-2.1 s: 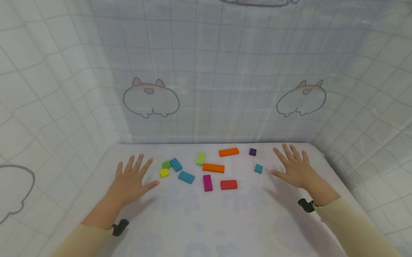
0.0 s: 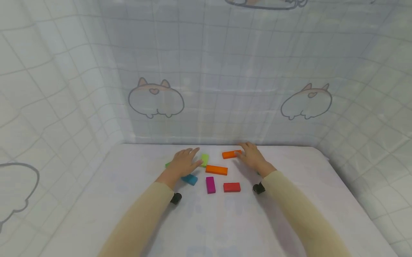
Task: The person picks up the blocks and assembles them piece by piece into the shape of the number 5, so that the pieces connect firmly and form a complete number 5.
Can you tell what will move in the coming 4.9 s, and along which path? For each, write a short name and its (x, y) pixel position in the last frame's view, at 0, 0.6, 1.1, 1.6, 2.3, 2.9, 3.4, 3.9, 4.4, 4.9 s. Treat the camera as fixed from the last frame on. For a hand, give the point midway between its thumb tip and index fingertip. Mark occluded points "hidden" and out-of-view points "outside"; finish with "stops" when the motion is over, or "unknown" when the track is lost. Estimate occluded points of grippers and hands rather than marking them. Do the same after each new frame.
long orange block: (232, 154) (232, 154) (232, 154) (229, 155) (222, 157) stops
left hand: (195, 156) (198, 157) stops
right hand: (232, 149) (229, 153) (231, 154) (230, 156) (222, 158) stops

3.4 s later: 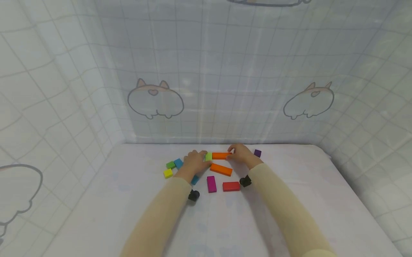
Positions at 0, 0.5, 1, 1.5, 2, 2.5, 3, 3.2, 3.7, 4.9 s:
dark purple cube: (257, 153) (257, 153) (257, 153) (257, 153) (257, 153) (257, 153) (257, 154) (257, 154) (249, 156) (234, 156)
right hand: (222, 155) (226, 158) (225, 159) (224, 158) (230, 152) (246, 150) (254, 154) (254, 155) (245, 157) (230, 157)

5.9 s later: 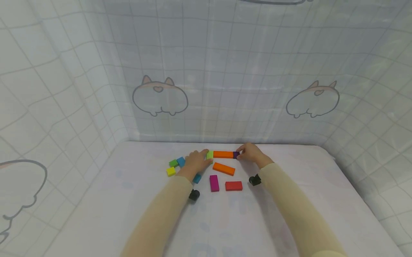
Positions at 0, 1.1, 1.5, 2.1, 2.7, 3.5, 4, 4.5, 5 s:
right hand: (232, 156) (232, 155) (232, 154) (228, 163) (227, 170) (225, 173) stops

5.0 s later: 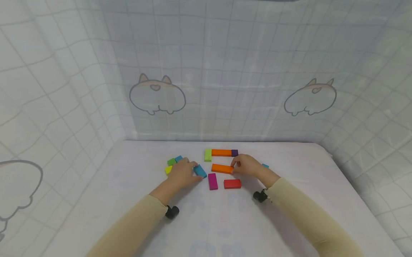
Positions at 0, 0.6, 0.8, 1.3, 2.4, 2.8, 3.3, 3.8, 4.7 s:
blue rectangular block: (200, 171) (204, 171) (205, 170) (207, 168) stops
left hand: (194, 173) (198, 172) (200, 171) (202, 171) stops

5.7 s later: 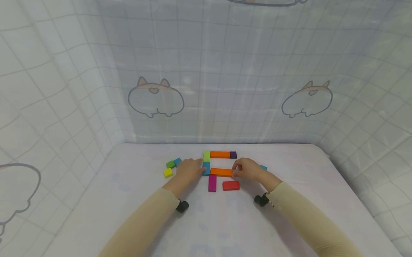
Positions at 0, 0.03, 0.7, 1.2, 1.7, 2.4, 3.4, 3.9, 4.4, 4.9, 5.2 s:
teal blue cube: (263, 168) (263, 168) (263, 168) (263, 168) (263, 168) (263, 168) (263, 168) (263, 171) (257, 172) (248, 173) (243, 174)
right hand: (227, 175) (227, 175) (227, 176) (227, 175) (226, 176) (226, 176) (255, 167) (260, 171) (254, 173) (244, 175) (239, 175)

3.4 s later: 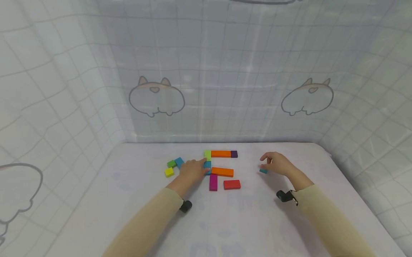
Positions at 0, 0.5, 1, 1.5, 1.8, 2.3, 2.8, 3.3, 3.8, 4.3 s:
teal blue cube: (264, 169) (264, 169) (258, 170) (249, 171) (244, 172) (239, 172) stops
right hand: (256, 165) (261, 169) (255, 170) (245, 173) (240, 173) (235, 173) stops

